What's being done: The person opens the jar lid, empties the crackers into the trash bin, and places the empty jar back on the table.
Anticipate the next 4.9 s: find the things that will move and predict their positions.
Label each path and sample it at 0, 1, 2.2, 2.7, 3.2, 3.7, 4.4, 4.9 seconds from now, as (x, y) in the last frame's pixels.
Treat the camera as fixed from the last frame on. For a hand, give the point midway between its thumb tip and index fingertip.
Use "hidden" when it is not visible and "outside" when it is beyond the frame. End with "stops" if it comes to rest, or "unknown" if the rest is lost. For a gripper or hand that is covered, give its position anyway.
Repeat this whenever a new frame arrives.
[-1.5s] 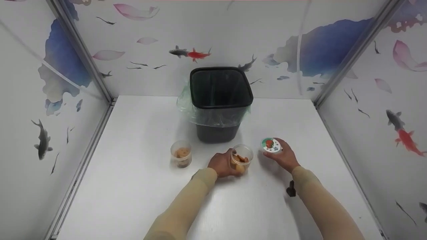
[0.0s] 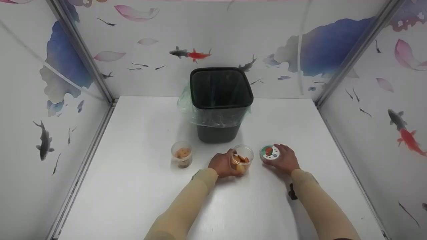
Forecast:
right hand: (271, 153) (273, 156) (274, 156) (275, 154) (272, 136) (264, 115) (254, 99) unknown

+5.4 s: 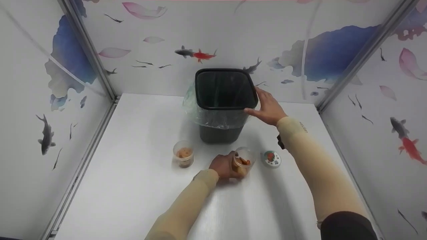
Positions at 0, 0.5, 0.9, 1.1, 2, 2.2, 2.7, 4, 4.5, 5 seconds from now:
clear plastic cracker jar: (243, 161) (241, 162) (235, 158) (230, 152) (198, 92) (196, 88) (198, 84) (201, 83) (204, 83) (205, 83)
bunch of golden round crackers: (242, 165) (240, 165) (234, 161) (229, 156) (190, 100) (189, 94) (192, 88) (198, 83) (207, 92) (209, 93)
left hand: (243, 166) (243, 166) (237, 162) (235, 156) (198, 96) (196, 91) (196, 85) (199, 82) (200, 84) (202, 83)

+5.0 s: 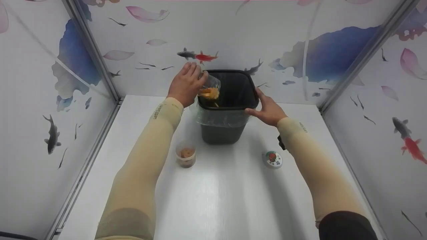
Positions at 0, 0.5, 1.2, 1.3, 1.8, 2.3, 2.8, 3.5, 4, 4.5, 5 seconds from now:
clear plastic cracker jar: (206, 84) (205, 83) (199, 81) (200, 78) (196, 84) (220, 121) (243, 152) (251, 163) stops
left hand: (203, 84) (202, 81) (197, 79) (197, 79) (198, 89) (224, 123) (243, 154) (252, 166) (253, 166) (251, 165) (247, 165)

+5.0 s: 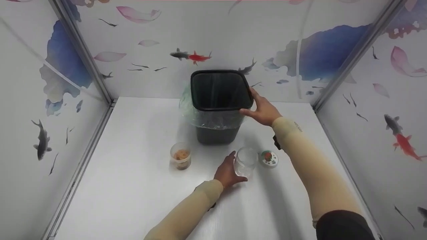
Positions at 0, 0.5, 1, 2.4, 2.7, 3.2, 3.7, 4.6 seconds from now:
left hand: (243, 165) (223, 161) (167, 151) (184, 158) stops

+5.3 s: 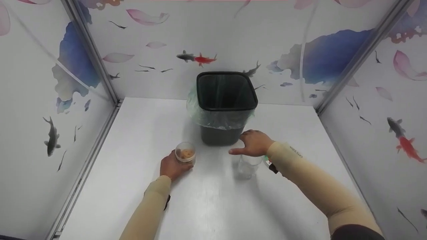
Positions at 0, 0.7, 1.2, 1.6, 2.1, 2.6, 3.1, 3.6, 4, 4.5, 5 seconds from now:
right hand: (237, 145) (205, 151) (197, 150) (193, 151) stops

